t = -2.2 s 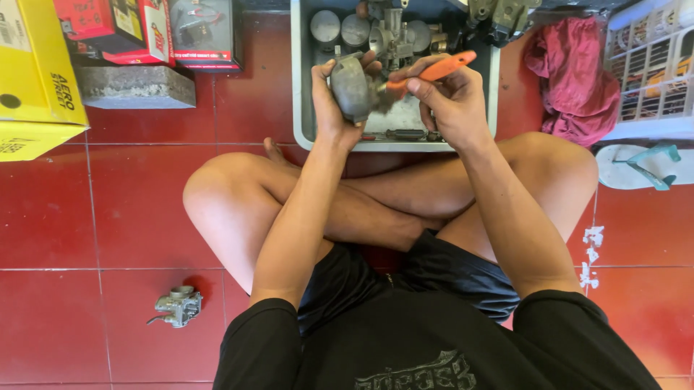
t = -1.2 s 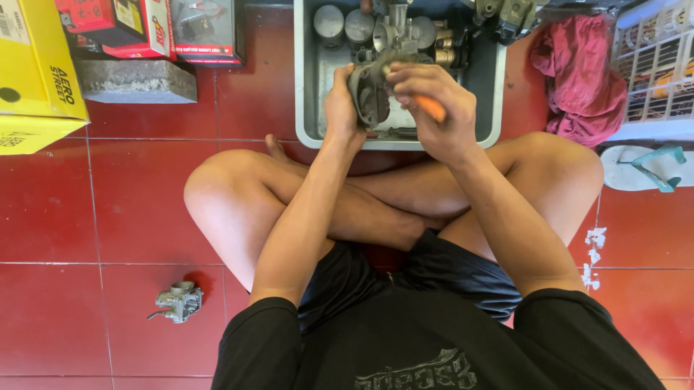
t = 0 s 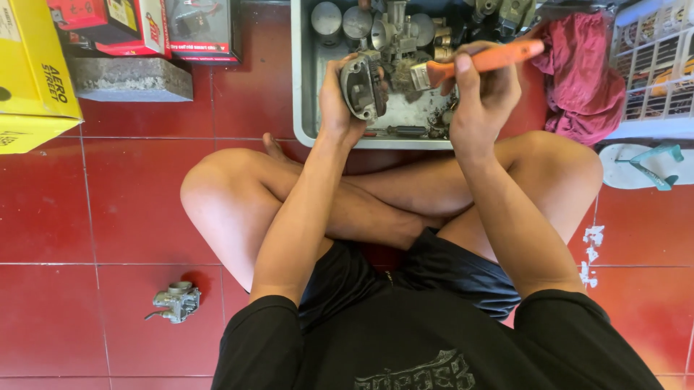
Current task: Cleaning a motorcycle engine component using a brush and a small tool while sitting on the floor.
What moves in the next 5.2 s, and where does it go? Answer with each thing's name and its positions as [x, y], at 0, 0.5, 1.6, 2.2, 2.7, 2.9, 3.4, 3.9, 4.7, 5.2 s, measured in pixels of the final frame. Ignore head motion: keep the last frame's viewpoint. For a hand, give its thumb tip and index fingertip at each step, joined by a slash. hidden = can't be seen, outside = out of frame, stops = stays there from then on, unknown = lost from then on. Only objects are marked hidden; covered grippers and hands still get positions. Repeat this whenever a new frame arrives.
grey metal engine cover: [361, 88] [355, 88] [337, 83] [337, 86] [341, 73] [341, 76] [346, 72] [346, 84] [354, 80] [364, 81]
orange-handled paintbrush: [466, 65] [447, 77] [394, 116] [450, 71] [460, 79] [425, 91] [437, 85] [412, 127] [405, 116] [398, 107]
small red screwdriver: [371, 133] [371, 133] [368, 127] [405, 76] [448, 82] [410, 88] [399, 62] [370, 102] [375, 99] [380, 89]
left hand: [342, 61]/[357, 51] [335, 60]/[360, 54] [311, 63]/[326, 56] [314, 60]/[347, 51] [296, 41]/[350, 34] [297, 49]/[349, 35] [310, 42]/[351, 39] [318, 45]/[362, 53] [329, 67]/[350, 49] [345, 50]/[368, 60]
right hand: [461, 60]/[465, 53] [433, 71]/[434, 60] [393, 130]/[397, 125] [437, 40]/[435, 40] [466, 36]/[449, 29] [409, 64]/[397, 55] [403, 81]/[400, 53] [382, 122]/[375, 99] [379, 116]/[371, 111] [382, 100]/[383, 98]

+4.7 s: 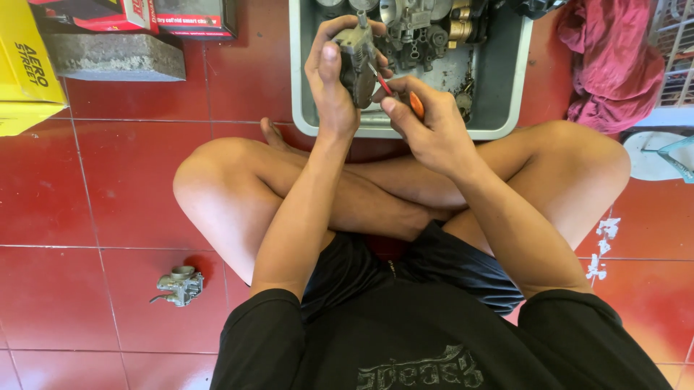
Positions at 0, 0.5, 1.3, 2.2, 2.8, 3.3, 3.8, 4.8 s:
grey metal engine cover: [359, 63] [370, 61] [350, 56] [376, 76] [367, 57] [377, 70] [378, 70] [374, 62]
orange-handled paintbrush: [416, 105] [409, 91] [394, 87] [448, 76] [416, 77] [442, 75] [440, 71] [446, 73]
small red screwdriver: [383, 82] [389, 70] [366, 67] [405, 78] [384, 60] [401, 67] [399, 55] [411, 51]
left hand: [330, 48]/[355, 24] [350, 26]/[376, 35] [314, 33]/[357, 39] [389, 37]/[391, 55] [352, 19]/[364, 27] [381, 35]/[390, 39] [371, 29]/[400, 45] [378, 39]/[384, 21]
right hand: [387, 104]/[378, 97] [391, 84]/[392, 81] [372, 73]/[381, 85] [418, 83]/[420, 85] [392, 73]/[392, 80] [412, 75]/[413, 87] [407, 64]/[406, 80] [418, 62]/[425, 55]

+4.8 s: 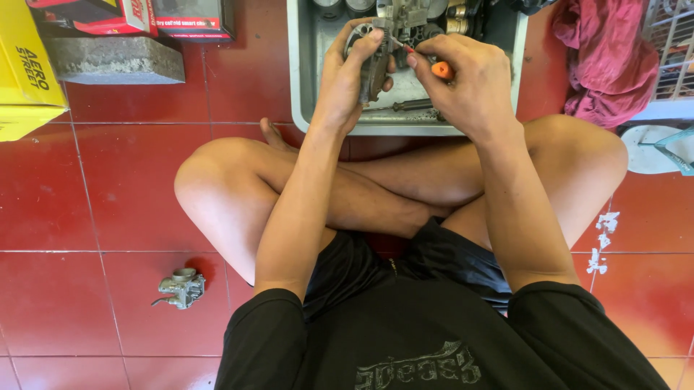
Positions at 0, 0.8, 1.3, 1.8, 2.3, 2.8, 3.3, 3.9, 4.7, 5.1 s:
grey metal engine cover: [372, 61] [378, 72] [374, 69] [372, 67] [371, 61] [356, 58] [365, 67] [375, 87] [420, 104] [450, 91]
orange-handled paintbrush: [442, 70] [454, 64] [439, 50] [425, 54] [415, 49] [427, 59] [446, 63] [465, 61] [517, 73] [532, 65]
small red screwdriver: [408, 49] [406, 55] [399, 45] [389, 45] [386, 33] [401, 41] [406, 48] [417, 57] [472, 60] [501, 40]
left hand: [376, 38]/[381, 21] [385, 45]/[396, 46] [378, 35]/[391, 45] [370, 29]/[381, 35] [360, 23]/[378, 38] [355, 29]/[361, 28] [366, 29]/[359, 15] [390, 50]/[397, 40] [423, 112]/[428, 94] [459, 97]/[457, 80]
right hand: [415, 60]/[421, 53] [413, 64]/[419, 70] [407, 51]/[403, 64] [396, 50]/[393, 64] [390, 41]/[391, 60] [398, 51]/[407, 44] [404, 56]/[413, 46] [422, 64]/[431, 52] [463, 77]/[484, 67] [494, 53]/[510, 53]

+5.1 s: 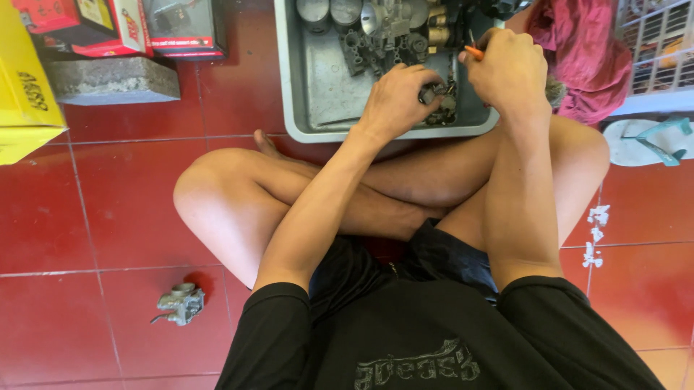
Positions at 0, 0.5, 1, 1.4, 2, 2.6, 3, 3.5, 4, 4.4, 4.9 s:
grey metal engine cover: [429, 94] [410, 82] [333, 60] [356, 75] [362, 78] [339, 71] [349, 75] [356, 81] [348, 75] [343, 63] [334, 59]
orange-handled paintbrush: [504, 67] [493, 73] [495, 22] [475, 20] [471, 26] [468, 22] [464, 24] [463, 26] [428, 55] [414, 56] [405, 56]
small red screwdriver: [474, 46] [468, 50] [417, 93] stops
left hand: [438, 100]/[436, 84] [434, 52]/[426, 50] [307, 26]/[338, 4] [344, 65]/[359, 18] [350, 75]/[367, 22] [318, 54]/[345, 15] [355, 67]/[351, 28] [363, 90]/[358, 35] [335, 48]/[344, 21] [342, 42]/[339, 19] [334, 40]/[320, 16]
right hand: [469, 57]/[484, 57] [459, 66]/[476, 64] outside [482, 15]/[472, 11] [492, 16]/[482, 17] [492, 11]/[481, 13] [487, 13]/[476, 15] [486, 13]/[474, 16] [446, 66]/[437, 47] [417, 66]/[423, 45] [407, 70]/[415, 51]

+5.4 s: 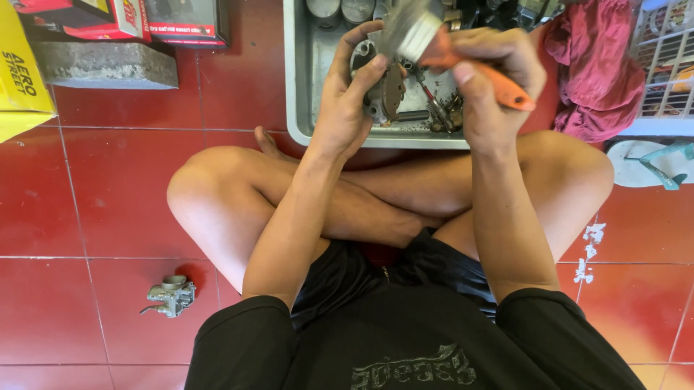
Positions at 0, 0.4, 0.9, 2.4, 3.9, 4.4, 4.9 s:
grey metal engine cover: [381, 80] [377, 75] [393, 90] [361, 71] [371, 74] [375, 69] [367, 61]
orange-handled paintbrush: [450, 54] [465, 45] [468, 81] [445, 50] [452, 117] [440, 88] [448, 80]
left hand: [383, 66]/[377, 25] [376, 70]/[374, 25] [405, 113]/[407, 51] [338, 50]/[352, 23] [341, 43]/[363, 37] [343, 40]/[364, 36] [324, 43]/[359, 28]
right hand: [460, 72]/[469, 52] [458, 46]/[470, 29] [413, 72]/[427, 69] [451, 67]/[461, 44] [454, 115]/[450, 111] [448, 97]/[445, 86] [456, 91]/[453, 82]

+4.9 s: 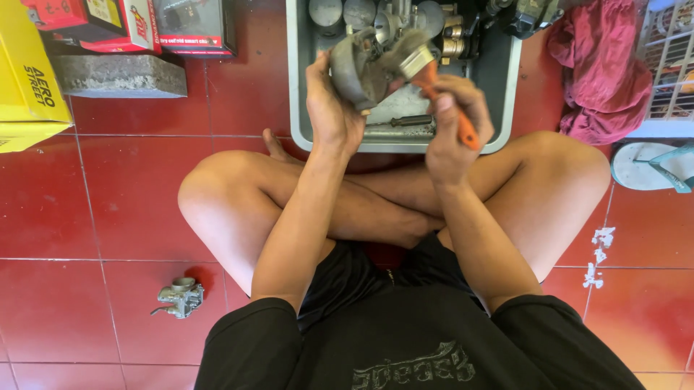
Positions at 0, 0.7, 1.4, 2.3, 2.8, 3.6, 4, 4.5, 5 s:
grey metal engine cover: [359, 70] [382, 74] [335, 108] [206, 321] [221, 306] [211, 325] [296, 389] stops
orange-handled paintbrush: [434, 87] [457, 104] [446, 129] [256, 266] [265, 260] [251, 251] [422, 102] [634, 17] [558, 36]
small metal carburetor: [181, 297] [181, 297] [181, 297] [181, 297] [191, 315] [281, 356] stops
left hand: [317, 55]/[350, 40] [385, 66]/[383, 40] [307, 76]/[355, 61] [212, 312]/[212, 313] [252, 294]/[212, 295] [229, 301]/[193, 314] [301, 224]/[253, 204] [400, 84]/[387, 36] [395, 74]/[388, 44]
right hand: [442, 97]/[439, 88] [446, 100]/[458, 96] [441, 107]/[431, 112] [253, 279]/[234, 265] [260, 276]/[242, 259] [240, 240]/[230, 245] [465, 57]/[385, 91] outside [530, 21]/[544, 18]

